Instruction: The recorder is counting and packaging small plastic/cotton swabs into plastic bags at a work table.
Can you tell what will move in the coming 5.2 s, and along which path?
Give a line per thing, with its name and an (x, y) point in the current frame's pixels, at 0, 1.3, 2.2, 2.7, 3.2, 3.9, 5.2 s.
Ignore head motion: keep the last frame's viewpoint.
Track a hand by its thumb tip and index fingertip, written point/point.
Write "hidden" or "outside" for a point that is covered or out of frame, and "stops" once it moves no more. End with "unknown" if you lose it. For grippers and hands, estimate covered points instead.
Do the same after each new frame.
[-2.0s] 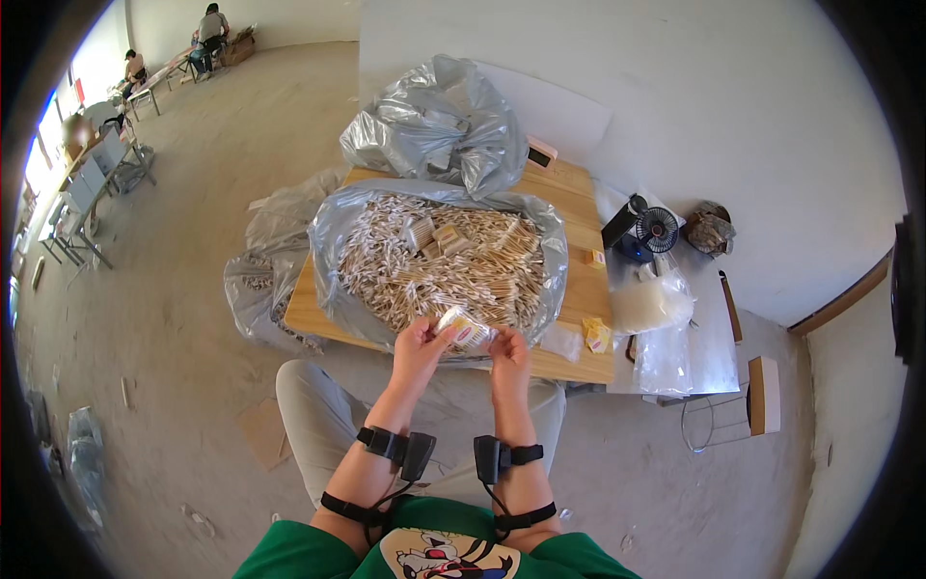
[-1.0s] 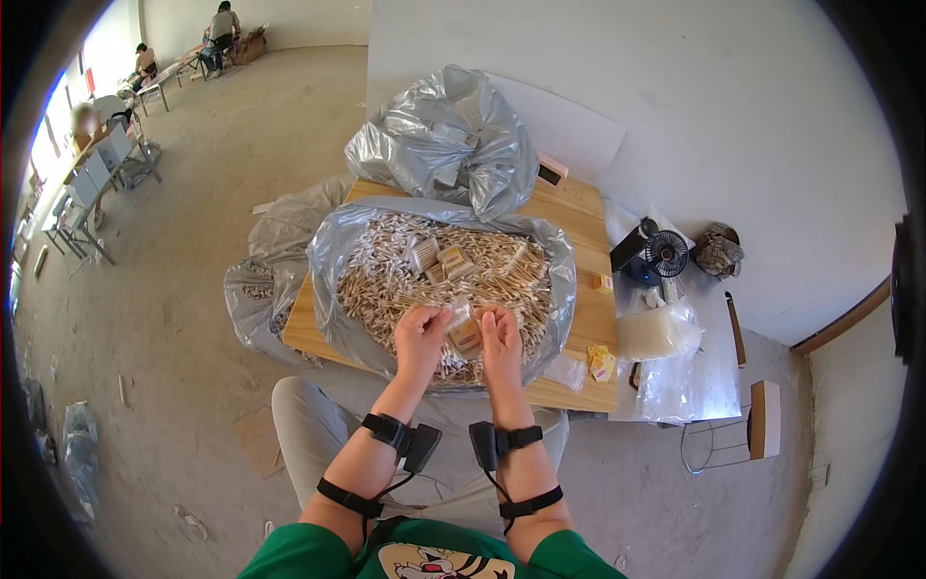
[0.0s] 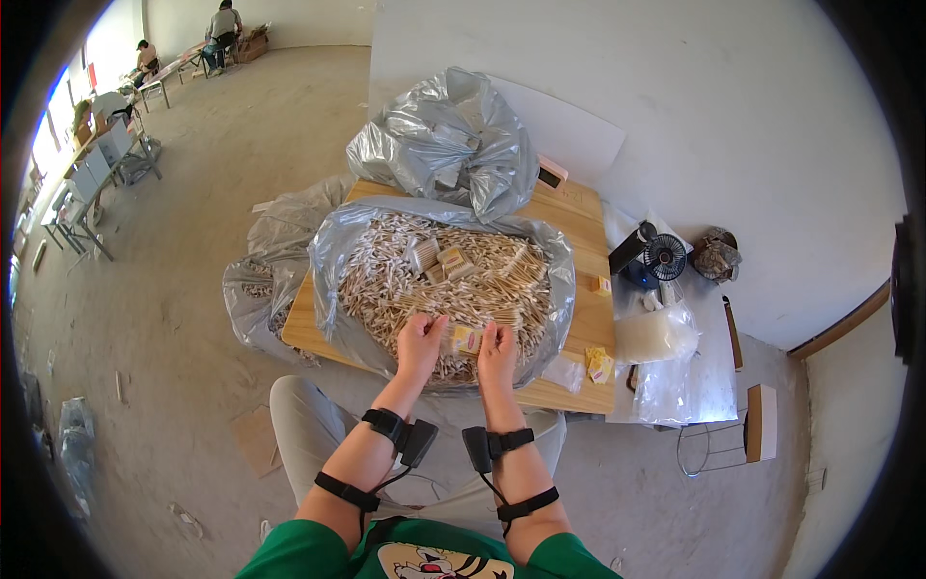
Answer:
clear plastic swab bag: (460, 340) (412, 337) (465, 360) (514, 390) (556, 365) hidden hidden
clear plastic swab bag: (454, 262) (454, 262) (454, 262) (454, 262) (454, 262) (457, 262) (477, 368)
small yellow label card: (466, 340) (466, 338) (600, 364) hidden hidden hidden hidden
left hand: (443, 317)/(435, 330) (385, 315)/(387, 331) (438, 329)/(441, 342) (499, 364)/(493, 375) (445, 347)/(444, 364) (446, 272)/(443, 260) (451, 349)/(453, 361)
right hand: (491, 323)/(489, 333) (469, 341)/(480, 342) (599, 371)/(607, 368) (536, 393)/(534, 396) (573, 370)/(583, 369) (533, 369)/(547, 348) (489, 361)/(498, 347)

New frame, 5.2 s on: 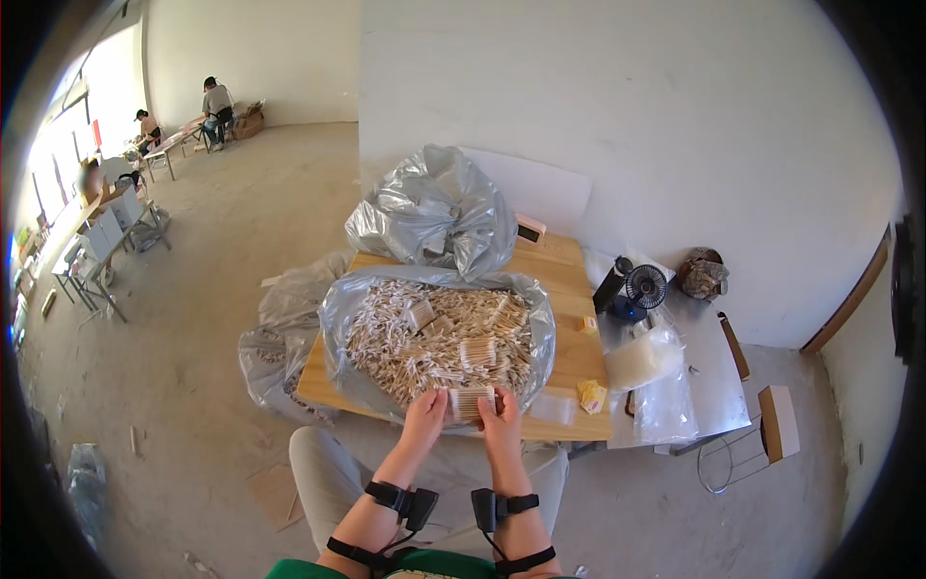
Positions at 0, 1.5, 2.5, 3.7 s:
clear plastic swab bag: (469, 404) (459, 416) (463, 417) (452, 387)
bunch of cotton swabs: (469, 404) hidden hidden (454, 389)
left hand: (444, 390)/(448, 401) (458, 415)/(453, 417) (455, 417)/(445, 421) (451, 396)/(442, 388)
right hand: (479, 397)/(487, 385) (463, 421)/(463, 404) (478, 417)/(486, 405) (469, 383)/(473, 374)

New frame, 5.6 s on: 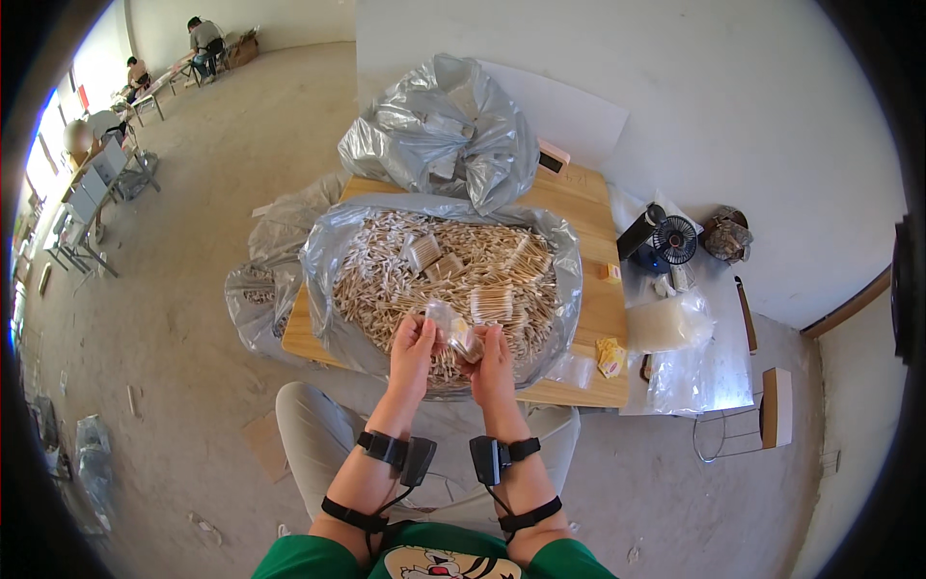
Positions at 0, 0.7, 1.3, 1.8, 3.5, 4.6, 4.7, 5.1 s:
clear plastic swab bag: (453, 330) (417, 328) (444, 345) (416, 349) (574, 370) (575, 365) (575, 365) hidden
clear plastic swab bag: (424, 252) (424, 252) (424, 252) (424, 252) (424, 252) (411, 259) (422, 289) (485, 374)
small yellow label card: (460, 329) (421, 329) (457, 351) (589, 350) hidden hidden hidden hidden
bunch of cotton swabs: (466, 343) (487, 307) stops
left hand: (430, 318)/(433, 328) (392, 306)/(391, 322) (430, 323)/(422, 326) (384, 321)/(381, 334) (422, 312)/(414, 317) (405, 275)/(388, 272) (416, 301)/(402, 299) (463, 377)/(459, 374)
right hand: (497, 327)/(477, 332) (505, 288)/(514, 288) (484, 333)/(464, 333) (592, 354)/(593, 349) (535, 366)/(556, 341) (558, 367)/(579, 353) (564, 365)/(583, 353) (490, 366)/(502, 350)

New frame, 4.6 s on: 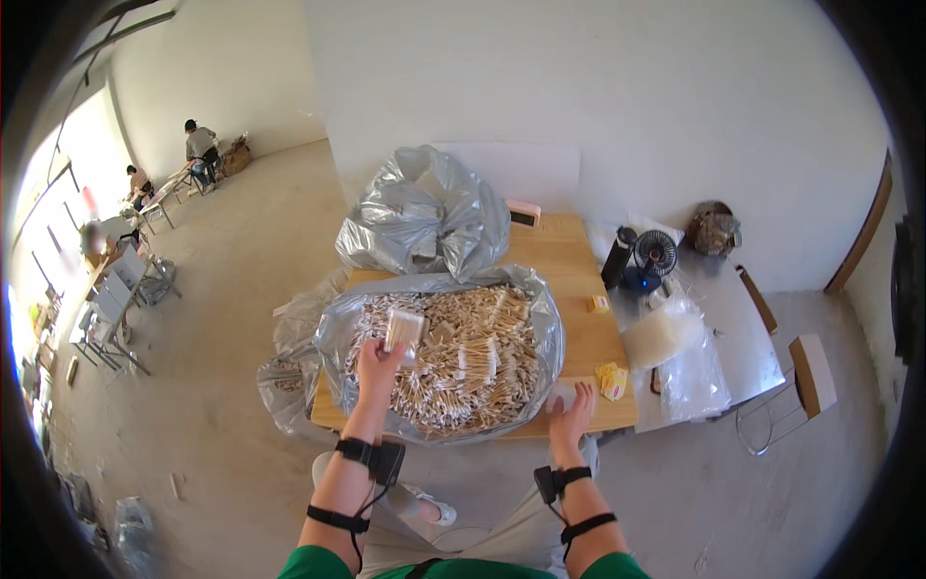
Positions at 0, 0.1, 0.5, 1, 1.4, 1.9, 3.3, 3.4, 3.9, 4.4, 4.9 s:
clear plastic swab bag: (404, 333) (416, 356) (482, 418) (457, 428) (461, 429) (467, 421) (454, 379) (451, 375) (449, 364) (452, 372) (440, 360)
small yellow label card: hidden hidden hidden hidden hidden hidden hidden hidden hidden (458, 370) (475, 356)
left hand: (401, 347)/(387, 348) (412, 367)/(401, 368) (462, 424)/(460, 422) (457, 425)/(462, 434) (463, 427)/(463, 436) (469, 434)/(462, 439) (452, 384)/(445, 376) (448, 378)/(442, 371) (433, 356)/(430, 360) (434, 350)/(431, 363) (413, 343)/(415, 363)
right hand: (557, 402)/(573, 384) (559, 398)/(575, 383) (486, 411)/(495, 396) (467, 435)/(470, 418) (470, 438)/(467, 423) (477, 435)/(480, 425) (463, 377)/(464, 371) (460, 371)/(461, 369) (462, 354)/(460, 356) (472, 352)/(471, 364) (491, 335)/(495, 349)

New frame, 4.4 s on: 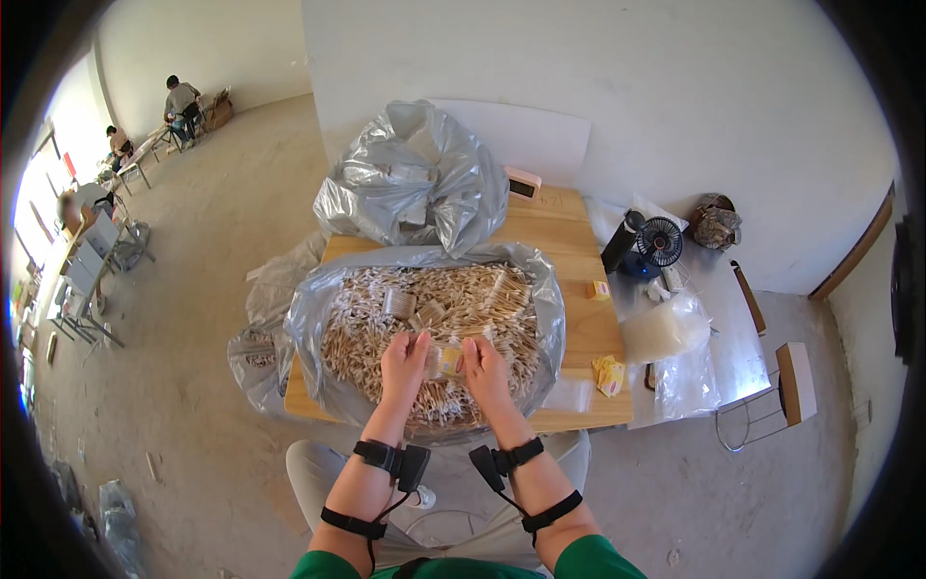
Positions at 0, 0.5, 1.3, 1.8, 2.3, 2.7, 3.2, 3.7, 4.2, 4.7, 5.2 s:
clear plastic swab bag: (444, 360) (430, 347) (341, 350) (392, 393) (403, 401) (409, 405) (407, 406) (413, 405) (498, 423) (517, 429) (507, 432)
small yellow label card: (450, 359) (470, 344) (476, 353) (465, 370) (464, 378) (468, 373) (499, 351) (614, 365) (607, 363) hidden hidden
left hand: (423, 334)/(420, 349) (400, 325)/(401, 347) (313, 336)/(313, 348) (359, 379)/(364, 389) (371, 385)/(374, 394) (377, 386)/(380, 396) (373, 388)/(377, 401) (382, 387)/(385, 396) (474, 394)/(470, 402) (495, 408)/(492, 421) (474, 402)/(478, 420)
right hand: (468, 340)/(465, 352) (489, 321)/(492, 336) (482, 350)/(499, 340) (476, 360)/(488, 357) (471, 370)/(480, 368) (482, 370)/(486, 368) (504, 336)/(517, 312) (613, 369)/(621, 356) (602, 375)/(608, 370) (535, 429)/(538, 432) (534, 433)/(537, 431)

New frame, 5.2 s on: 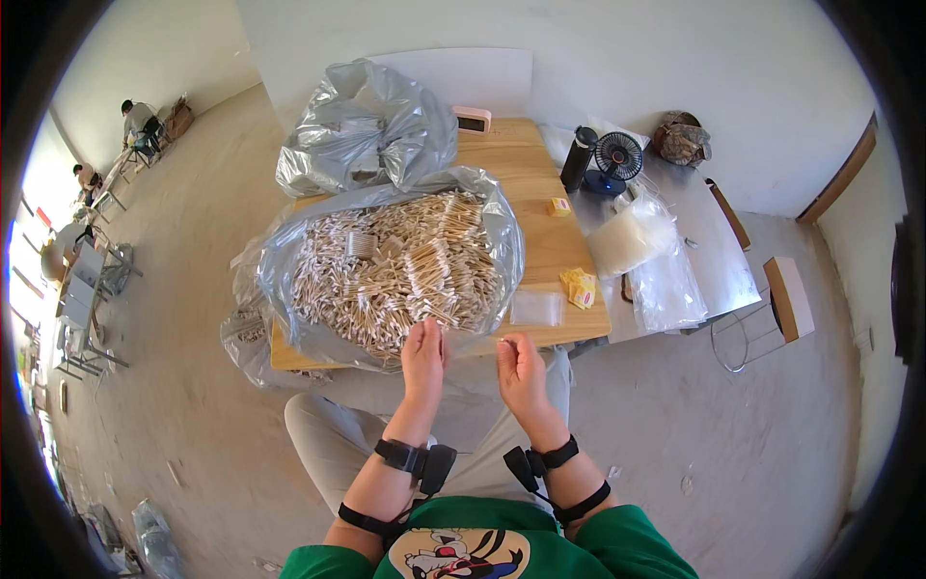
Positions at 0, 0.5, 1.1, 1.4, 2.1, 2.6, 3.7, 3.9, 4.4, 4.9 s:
clear plastic swab bag: (470, 345) (472, 341) (493, 361) (541, 308) (533, 310) stops
clear plastic swab bag: (360, 245) (360, 245) (360, 245) (360, 245) (364, 248) (336, 238) (426, 357) stops
left hand: (436, 320)/(442, 338) (470, 349)/(460, 352) (472, 351)/(467, 361) (418, 323)/(417, 334) (357, 252)/(345, 254) (332, 255)/(328, 262) (432, 359)/(434, 363) (435, 361)/(435, 365) (437, 367)/(432, 366) (434, 371)/(425, 372)
right hand: (500, 345)/(503, 343) (490, 338)/(496, 328) (518, 355)/(526, 341) (562, 314)/(575, 301) (557, 347)/(564, 337) (542, 344)/(543, 336) (435, 368)/(429, 356) (439, 369)/(432, 353) (440, 369)/(444, 355) (448, 351)/(446, 340)

